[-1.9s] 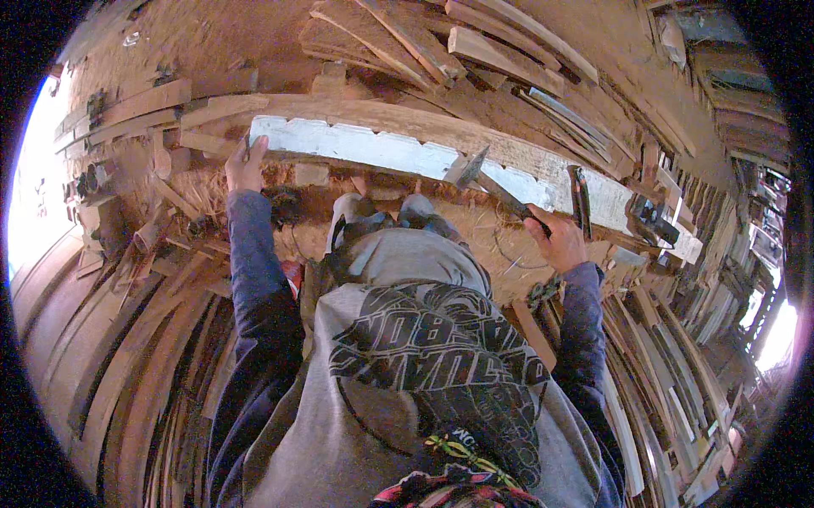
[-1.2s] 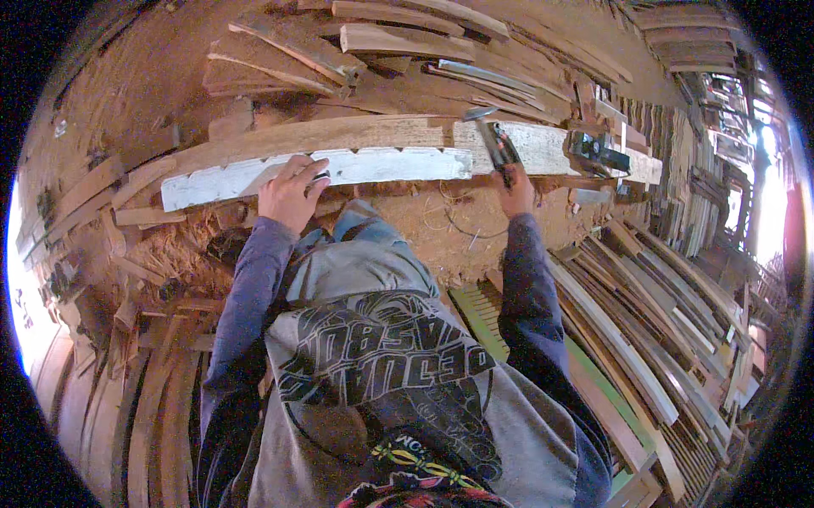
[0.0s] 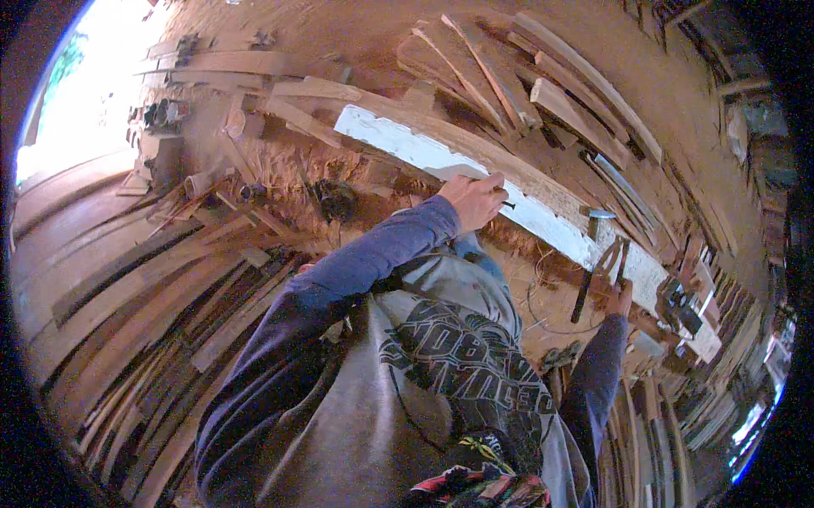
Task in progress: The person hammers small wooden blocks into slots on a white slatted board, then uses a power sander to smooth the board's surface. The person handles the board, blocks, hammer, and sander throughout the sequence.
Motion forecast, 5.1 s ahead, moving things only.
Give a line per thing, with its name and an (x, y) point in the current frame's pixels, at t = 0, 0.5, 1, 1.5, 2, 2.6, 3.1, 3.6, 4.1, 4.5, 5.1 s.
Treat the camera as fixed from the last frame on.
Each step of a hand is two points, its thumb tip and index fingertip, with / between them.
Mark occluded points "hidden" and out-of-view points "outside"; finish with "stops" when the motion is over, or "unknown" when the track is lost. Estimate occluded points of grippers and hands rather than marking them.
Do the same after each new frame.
white slotted board: (477, 178) (463, 174) (480, 180) (474, 175) (468, 173) (465, 172) (464, 170) (481, 188) (471, 193) (469, 191) (493, 196)
pincers with orange and black handles: (613, 264) (581, 280) (547, 260) (537, 238) (544, 226) (537, 218) (531, 222) (553, 266) (601, 301) (598, 299) (590, 315)
small metal nail punch: (505, 203) (349, 107) (374, 111) (379, 112) (381, 110) (374, 110) (367, 106) (355, 107) (332, 107) hidden hidden
left hand: (490, 207)/(492, 201) (383, 118)/(348, 98) (392, 108)/(374, 106) (390, 111)/(377, 104) (392, 112)/(379, 104) (385, 108)/(371, 102) (377, 103)/(362, 98) (369, 108)/(356, 100) (343, 101)/(332, 99) (345, 100)/(329, 96) (486, 213)/(503, 173)
right hand: (613, 281)/(621, 277) (586, 311)/(591, 283) (561, 295)/(557, 278) (563, 274)/(556, 265) (564, 247)/(567, 247) (551, 241)/(550, 245) (543, 253)/(554, 240) (546, 292)/(557, 289) (589, 306)/(593, 297) (591, 314)/(594, 300) (584, 319)/(576, 309)

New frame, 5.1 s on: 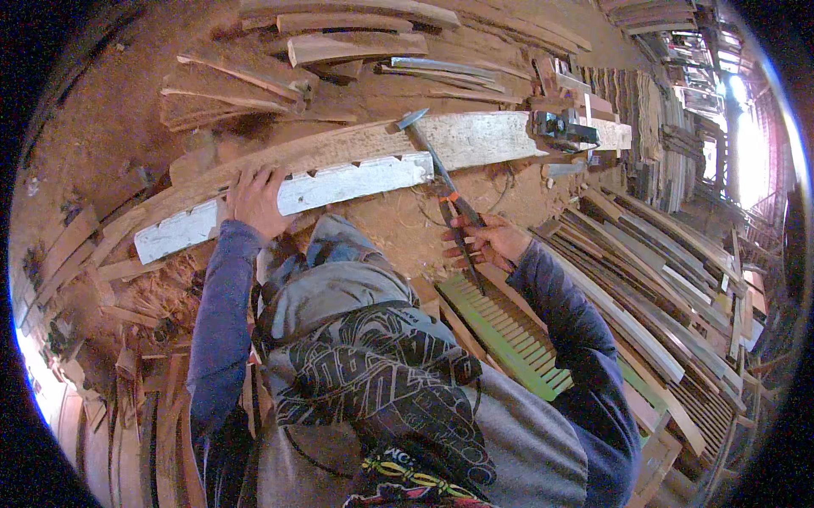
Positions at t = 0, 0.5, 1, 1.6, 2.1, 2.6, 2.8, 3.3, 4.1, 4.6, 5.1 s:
hammer with dark handle: (431, 155) (431, 155) (431, 155) (431, 155) (431, 155) (431, 155) (431, 155) (431, 155) (431, 155) (486, 150) (320, 206)
pincers with orange and black handles: (462, 229) (457, 240) (460, 243) (458, 237) (452, 236) (430, 218) (462, 194) (466, 186) (495, 146) stops
small metal nail punch: hidden hidden hidden hidden hidden hidden hidden hidden (153, 250) (139, 268) (142, 267)
left hand: (297, 216)/(281, 170) (292, 226)/(275, 197) (288, 232)/(269, 205) (286, 233)/(268, 203) (292, 230)/(276, 202) (286, 215)/(264, 177) (284, 215)/(264, 177) (282, 215)/(262, 179) (172, 224)/(148, 230) (154, 249)/(138, 257) (155, 248)/(141, 256)
right hand: (465, 228)/(452, 223) (469, 257)/(445, 238) (467, 256)/(441, 227) (450, 229)/(439, 225) (438, 236)/(436, 238) (407, 227)/(412, 228) (443, 206)/(445, 201) (464, 199)/(457, 190) (454, 164)/(467, 150) (493, 180)/(498, 166) (371, 214)/(370, 195)

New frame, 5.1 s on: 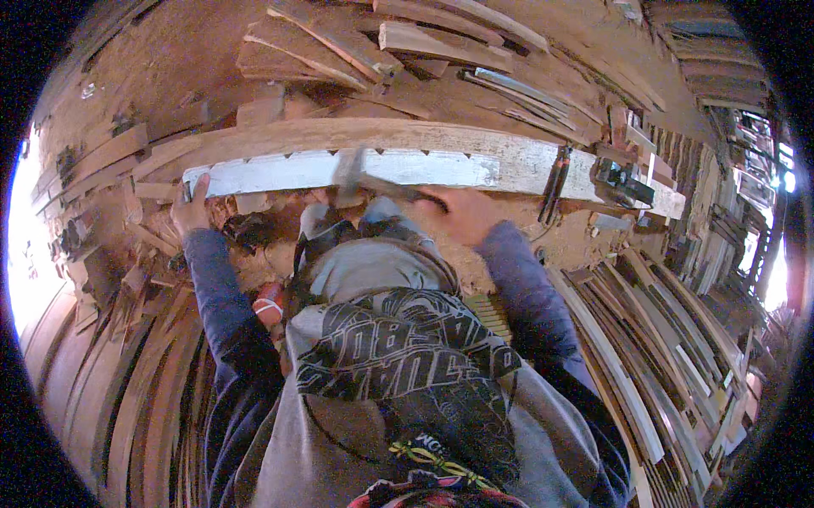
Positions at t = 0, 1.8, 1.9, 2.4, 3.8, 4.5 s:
white slotted board: (341, 169) (316, 173) (309, 172) (295, 166) (328, 167) (337, 155)
hammer with dark handle: (385, 187) (480, 193) (420, 177) (325, 172) (550, 191) (511, 156)
small metal nail punch: (187, 192) (194, 189) (194, 188) (199, 187) hidden (205, 179)
left hand: (206, 179)/(189, 182) (201, 179)/(193, 182) (201, 175)/(199, 179) (205, 173)/(209, 176) (216, 188)/(216, 182) (223, 176)/(202, 174)
right hand: (430, 209)/(433, 191) (502, 217)/(501, 220) (451, 198)/(456, 194) (354, 183)/(372, 178) (536, 215)/(537, 218) (507, 180)/(511, 182)

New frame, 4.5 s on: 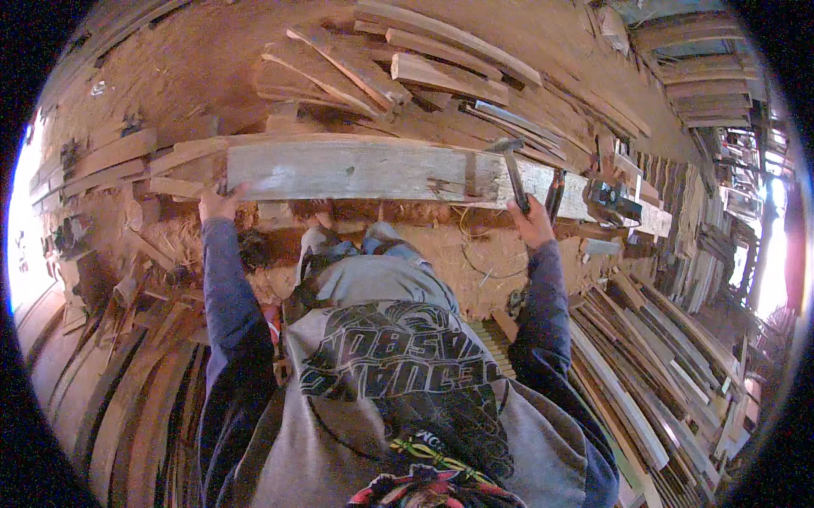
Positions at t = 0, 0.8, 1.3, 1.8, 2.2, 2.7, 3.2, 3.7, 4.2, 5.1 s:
white slotted board: (362, 170) (364, 164) (366, 164) (366, 164) (366, 164) (366, 159) (373, 161) (346, 165) (340, 23) (340, 23)
hammer with dark handle: (515, 178) (310, 154) (377, 199) (452, 202) (262, 178) (400, 161) (506, 182) (504, 202) stops
small metal nail punch: (223, 185) (231, 198) (223, 205) (215, 206) (214, 235) hidden hidden hidden hidden (354, 334)
left hand: (242, 184)/(219, 181) (241, 189)/(239, 182) (232, 194)/(228, 190) (223, 200)/(219, 190) (224, 219)/(220, 214) (313, 194)/(296, 163) (361, 195)/(377, 129) (338, 194)/(352, 136) (275, 251)/(259, 239) (355, 324)/(349, 326)
right hand: (512, 199)/(514, 202) (327, 169)/(338, 162) (395, 219)/(403, 210) (461, 222)/(467, 217) (282, 187)/(300, 187) (409, 179)/(415, 180) (500, 201)/(507, 202) (526, 183)/(527, 192) (529, 183)/(530, 188) (539, 152)/(545, 154)

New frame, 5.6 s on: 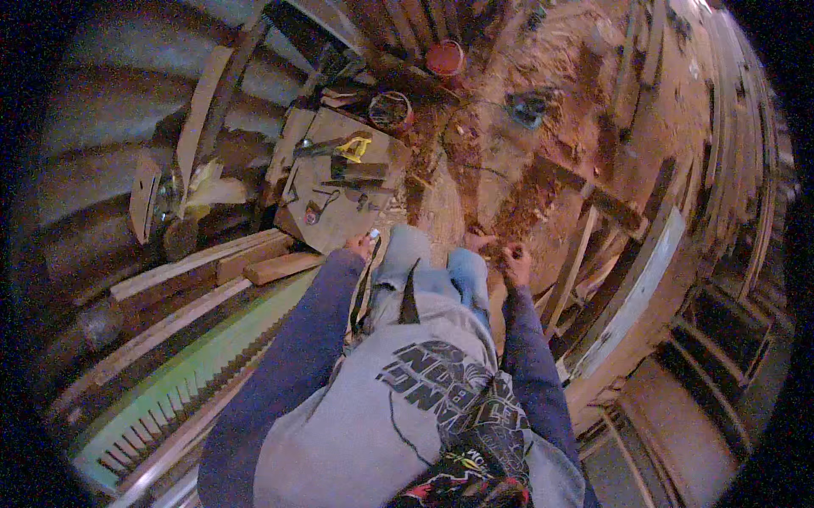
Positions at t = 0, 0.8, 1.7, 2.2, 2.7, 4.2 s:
hammer with dark handle: (489, 378) (489, 378) (489, 378) (489, 378) (555, 391) (349, 223)
pincers with orange and black handles: (468, 410) (468, 410) (468, 410) (528, 394) (401, 296) (331, 206)
left hand: (368, 237)/(368, 239) (376, 323)/(378, 325) (362, 255)/(359, 251) (364, 273)/(365, 266) (412, 308)/(416, 313) (336, 196)/(336, 197)
right hand: (504, 247)/(508, 247) (458, 151)/(460, 148) (529, 407)/(526, 408) (523, 381)/(522, 394) (573, 360)/(563, 352) (400, 370)/(427, 359)

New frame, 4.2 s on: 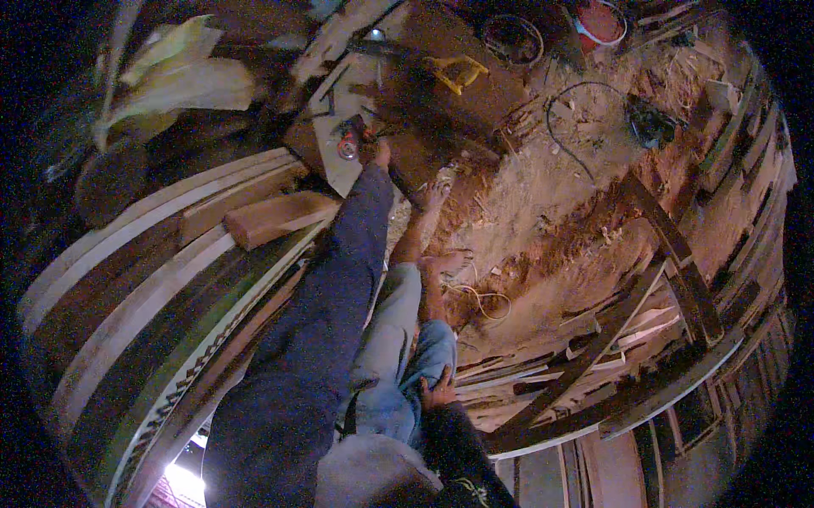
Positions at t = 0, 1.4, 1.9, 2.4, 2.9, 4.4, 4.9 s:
white slotted board: (674, 387) (674, 387) (674, 387) (669, 387) (677, 387) (657, 382) (655, 378)
power sander (planer): (472, 466) (472, 466) (472, 466) (472, 466) (455, 444) (463, 448) (479, 434)
left hand: (389, 129)/(385, 129) (410, 184)/(404, 175) (475, 215)/(468, 205) (617, 405)/(639, 372) (614, 404)/(644, 384) (629, 388)/(624, 366) (623, 375)/(615, 368)
right hand: (420, 383)/(452, 370) (450, 389)/(454, 382) (453, 401)/(453, 395) (490, 481)/(494, 483) (458, 474)/(452, 464) (466, 473)/(465, 467) (478, 459)/(476, 455)

